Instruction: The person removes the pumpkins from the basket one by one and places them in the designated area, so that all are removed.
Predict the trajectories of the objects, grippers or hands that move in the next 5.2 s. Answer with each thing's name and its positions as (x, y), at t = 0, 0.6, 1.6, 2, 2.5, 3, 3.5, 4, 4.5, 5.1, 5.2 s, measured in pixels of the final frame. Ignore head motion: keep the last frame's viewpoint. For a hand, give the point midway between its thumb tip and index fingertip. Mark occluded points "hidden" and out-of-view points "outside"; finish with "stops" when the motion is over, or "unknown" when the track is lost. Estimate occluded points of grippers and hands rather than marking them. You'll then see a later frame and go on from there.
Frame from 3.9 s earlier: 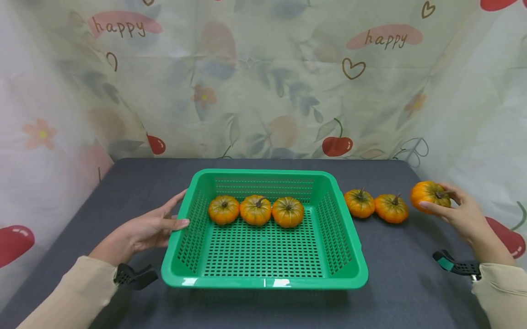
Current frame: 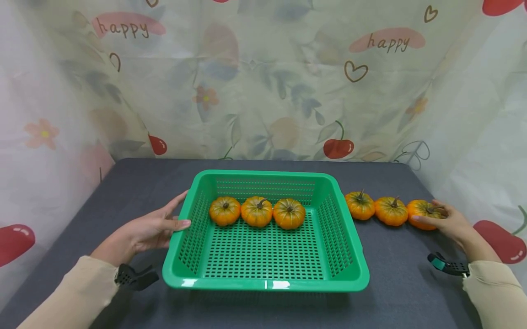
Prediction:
small orange pumpkin: (289, 214) (289, 214) (289, 214) (289, 214) (289, 214) (289, 214) (288, 215) (289, 218) (289, 217) (292, 208) (294, 203)
right hand: (419, 205) (438, 186) (368, 148) (319, 155) (288, 176) (281, 194) (281, 206) (281, 214) (282, 213) (285, 203) (288, 198)

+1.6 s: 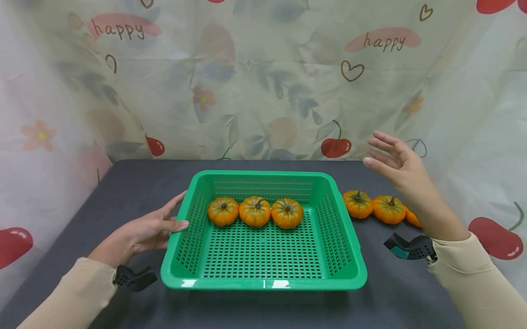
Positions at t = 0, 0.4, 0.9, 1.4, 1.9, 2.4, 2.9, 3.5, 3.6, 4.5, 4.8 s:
small orange pumpkin: (287, 213) (287, 213) (287, 213) (287, 213) (287, 215) (287, 217) (288, 217) (291, 207) (292, 203) (331, 176) (354, 175)
right hand: (365, 147) (317, 154) (286, 176) (279, 193) (279, 206) (279, 214) (280, 213) (284, 202) (286, 197) (324, 170) (346, 169)

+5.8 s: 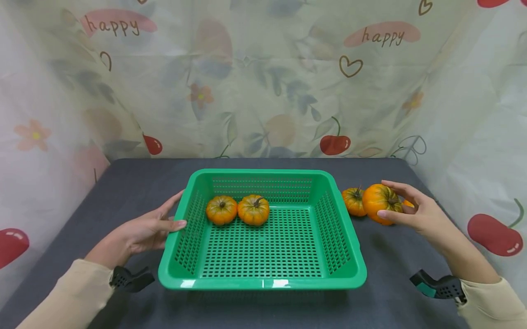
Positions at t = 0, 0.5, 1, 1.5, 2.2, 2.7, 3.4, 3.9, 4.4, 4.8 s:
small orange pumpkin: (382, 204) (374, 227) (373, 233) (371, 231) (372, 232) (372, 232) (372, 226) stops
right hand: (375, 195) (365, 216) (361, 222) (360, 221) (359, 221) (360, 222) (368, 219) (376, 203) (359, 178) (321, 162)

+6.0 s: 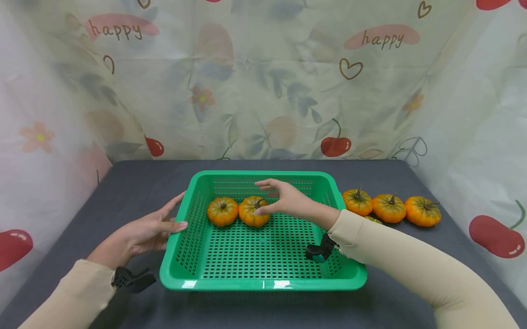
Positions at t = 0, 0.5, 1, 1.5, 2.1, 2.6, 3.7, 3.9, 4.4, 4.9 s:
small orange pumpkin: (254, 212) (254, 212) (253, 215) (253, 215) (253, 214) (263, 200) (308, 171) (320, 172) (355, 174) (386, 190)
right hand: (255, 195) (252, 203) (250, 210) (251, 210) (250, 209) (259, 196) (303, 167) (314, 168) (348, 168) (379, 182)

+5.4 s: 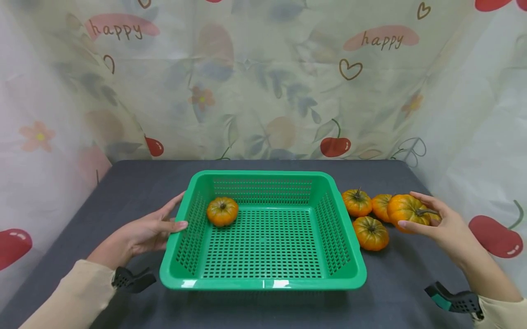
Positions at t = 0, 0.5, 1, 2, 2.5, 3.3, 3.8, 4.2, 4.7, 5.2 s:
small orange pumpkin: (408, 213) (414, 229) (407, 235) (405, 238) (405, 238) (405, 238) (405, 239) (405, 234) stops
right hand: (399, 202) (402, 218) (397, 224) (394, 227) (394, 227) (394, 226) (396, 224) (405, 207) (399, 165) (341, 143)

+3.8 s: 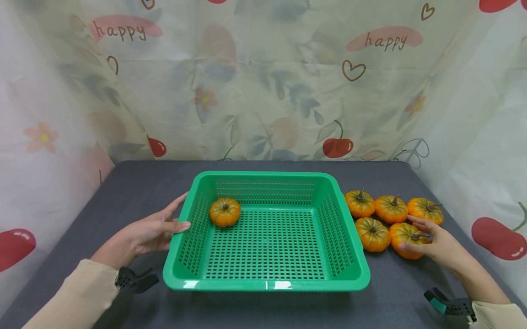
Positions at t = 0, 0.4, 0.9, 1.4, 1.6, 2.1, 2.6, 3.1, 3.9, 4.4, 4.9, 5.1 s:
small orange pumpkin: (225, 212) (225, 212) (225, 212) (225, 212) (225, 212) (225, 212) (225, 212) (224, 213) (222, 215) (226, 216) (241, 214) (248, 206)
right hand: (399, 225) (408, 209) (403, 166) (344, 144) (313, 147) (257, 170) (233, 196) (226, 207) (219, 213) (223, 214) (236, 211) (244, 204)

